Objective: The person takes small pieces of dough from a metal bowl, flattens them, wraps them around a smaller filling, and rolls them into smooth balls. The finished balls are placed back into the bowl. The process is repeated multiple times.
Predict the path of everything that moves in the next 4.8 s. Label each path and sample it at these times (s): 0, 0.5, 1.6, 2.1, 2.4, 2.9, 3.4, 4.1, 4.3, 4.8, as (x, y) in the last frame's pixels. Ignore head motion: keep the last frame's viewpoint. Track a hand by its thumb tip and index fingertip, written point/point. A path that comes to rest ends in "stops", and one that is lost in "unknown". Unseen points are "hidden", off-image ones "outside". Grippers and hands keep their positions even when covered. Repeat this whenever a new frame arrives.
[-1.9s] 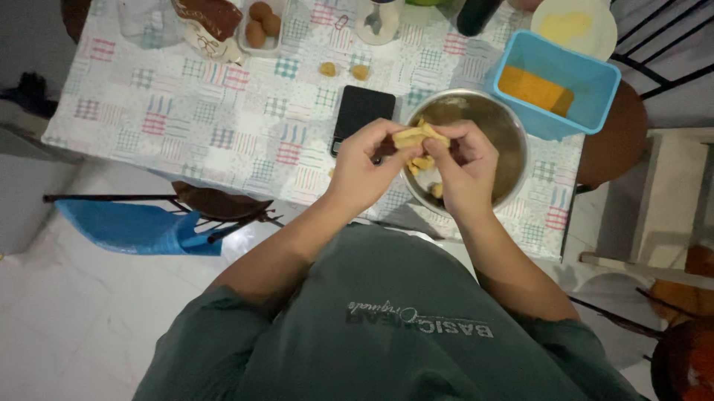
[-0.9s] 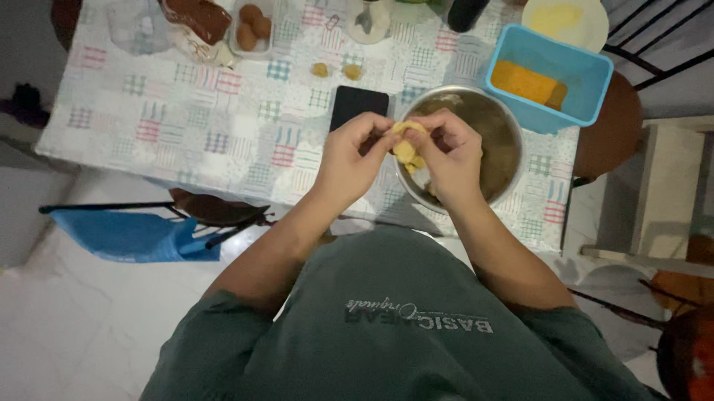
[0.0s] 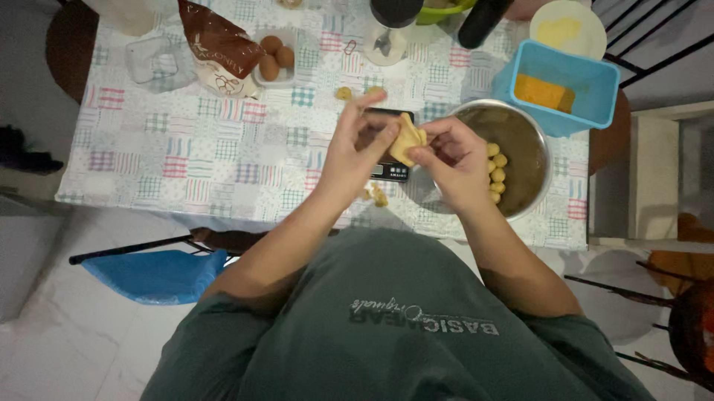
yellow dough piece: (407, 140) (408, 127) (417, 105) (421, 105) (414, 107) (419, 120) (398, 112) (418, 127) (435, 130) (437, 132)
left hand: (392, 129)/(384, 100) (401, 138)/(406, 116) (408, 129)/(408, 96) (405, 118)/(407, 93) (401, 117)/(402, 96) (405, 135)/(403, 114) (385, 108)/(387, 100) (406, 130)/(406, 119) (422, 133)/(420, 118) (419, 144)/(422, 123)
right hand: (412, 155)/(420, 137) (414, 148)/(437, 108) (427, 103)/(436, 97) (421, 117)/(435, 98) (413, 118)/(425, 102) (415, 122)/(413, 108) (419, 124)/(412, 114) (414, 148)/(434, 115) (429, 140)/(439, 120) (432, 147)/(443, 117)

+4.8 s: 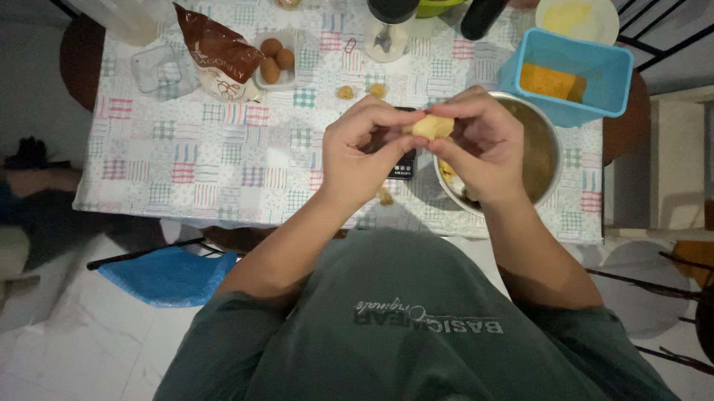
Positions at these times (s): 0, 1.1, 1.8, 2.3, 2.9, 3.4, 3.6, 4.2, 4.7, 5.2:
yellow dough piece: (433, 127) (450, 108) (430, 132) (415, 118) (420, 133) (457, 123) (441, 130) (437, 139) (435, 122) (438, 128)
left hand: (416, 140)/(417, 118) (430, 138)/(433, 107) (421, 152)/(424, 117) (404, 121)/(406, 105) (412, 124)/(408, 117) (436, 156)/(440, 117) (434, 144)/(430, 117) (425, 133)/(433, 115) (432, 144)/(427, 102) (429, 133)/(437, 105)
right hand: (429, 143)/(438, 112) (456, 108)/(468, 91) (432, 132)/(442, 117) (418, 135)/(426, 106) (425, 148)/(432, 119) (472, 119)/(471, 103) (462, 140)/(453, 118) (439, 148)/(446, 124) (443, 144)/(452, 131) (429, 131)/(445, 114)

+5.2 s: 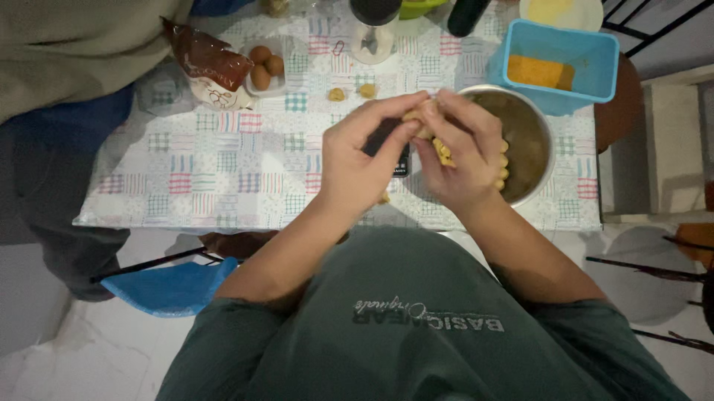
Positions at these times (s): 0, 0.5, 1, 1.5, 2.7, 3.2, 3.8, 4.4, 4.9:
yellow dough piece: (419, 120) (431, 127) (434, 138) (440, 135) (443, 143) (438, 162) (433, 140) (455, 152) (485, 151)
left hand: (411, 127)/(416, 98) (415, 139)/(414, 117) (428, 162)/(425, 126) (420, 142)/(412, 125) (427, 156)/(425, 126) (440, 185)/(430, 144) (421, 168)/(397, 109) (441, 159)/(452, 138) (472, 167)/(479, 146)
right hand: (412, 125)/(424, 106) (434, 136)/(452, 111) (434, 140)/(439, 115) (431, 149)/(453, 118) (433, 147)/(453, 128) (421, 159)/(441, 143) (431, 150)/(451, 145) (461, 158)/(475, 143) (478, 163)/(489, 159)

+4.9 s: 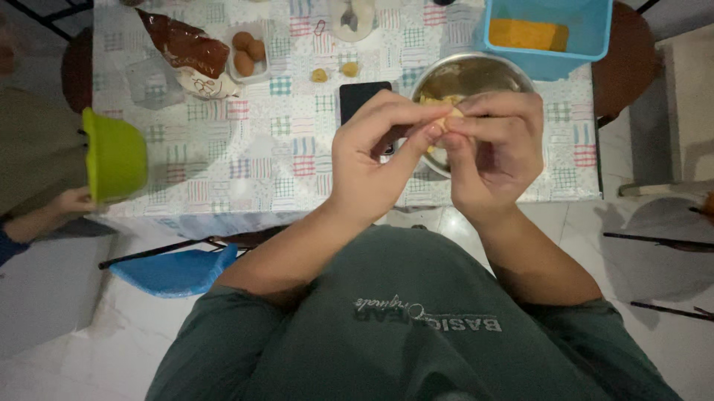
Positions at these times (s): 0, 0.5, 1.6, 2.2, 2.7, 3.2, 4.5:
yellow dough piece: (450, 118) (521, 136) (528, 118) (436, 84) (402, 84) (382, 83) (372, 83)
left hand: (438, 136)/(441, 113) (497, 146)/(496, 132) (524, 133)/(518, 106) (426, 108)/(420, 75) (398, 112)/(378, 72) (381, 102)/(368, 76) (384, 97)/(372, 68)
right hand: (445, 132)/(456, 126) (529, 151)/(545, 112) (563, 117)/(541, 103) (461, 69)/(455, 77) (417, 94)/(432, 76) (395, 96)/(396, 85) (384, 89)/(378, 62)

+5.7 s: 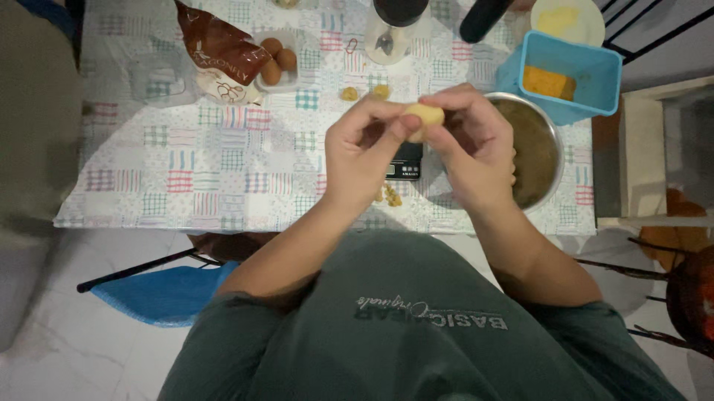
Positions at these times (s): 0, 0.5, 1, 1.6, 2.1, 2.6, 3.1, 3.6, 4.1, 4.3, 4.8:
yellow dough piece: (423, 118) (412, 117) (424, 136) (439, 134) (431, 154) (528, 177) (579, 201) (557, 226) (519, 209) (490, 172) (460, 140)
left hand: (407, 124)/(407, 118) (397, 111)/(397, 93) (407, 134)/(418, 127) (416, 144)/(415, 116) (398, 107)/(441, 79) (507, 145)/(540, 66) (574, 204)/(558, 115) (462, 193)/(555, 98) (464, 161)/(509, 95) (431, 152)/(467, 105) (393, 106)/(454, 65)
right hand: (431, 125)/(431, 107) (403, 139)/(426, 100) (433, 138)/(447, 114) (430, 152)/(447, 114) (432, 200)/(428, 153) (527, 245)/(488, 156) (635, 292)/(547, 182) (590, 313)/(504, 213) (539, 291)/(461, 200) (477, 197)/(440, 136) (465, 167)/(411, 80)

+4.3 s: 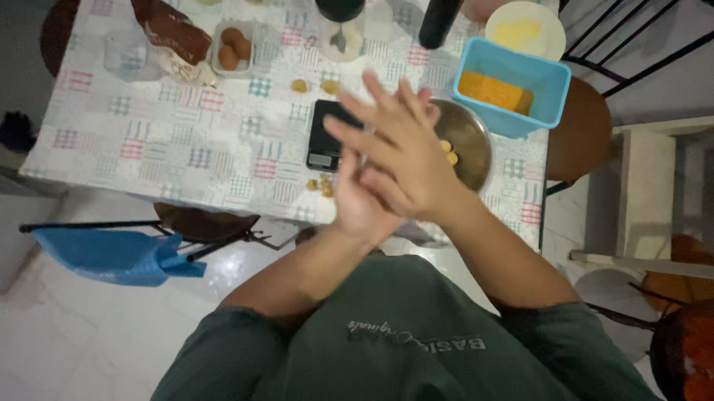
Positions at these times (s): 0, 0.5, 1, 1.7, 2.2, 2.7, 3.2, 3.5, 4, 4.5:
yellow dough piece: (390, 162) (348, 126) (312, 123) (329, 136) (335, 131) (342, 130) (331, 121) (305, 122) (314, 143) (332, 143)
left hand: (343, 141)/(386, 100) (297, 94)/(364, 59) (255, 73)/(337, 28) (299, 97)/(371, 35) (317, 113)/(358, 35) (324, 93)/(374, 38) (298, 76)/(369, 9) (261, 43)/outside (269, 56)/(354, 5) (301, 52)/(394, 16)
right hand: (352, 179)/(330, 121) (307, 140)/(289, 64) (287, 156)/(252, 86) (273, 174)/(237, 77) (287, 159)/(263, 82) (290, 132)/(260, 57) (283, 131)/(270, 41) (263, 192)/(238, 113) (268, 206)/(226, 117) (274, 196)/(237, 104)

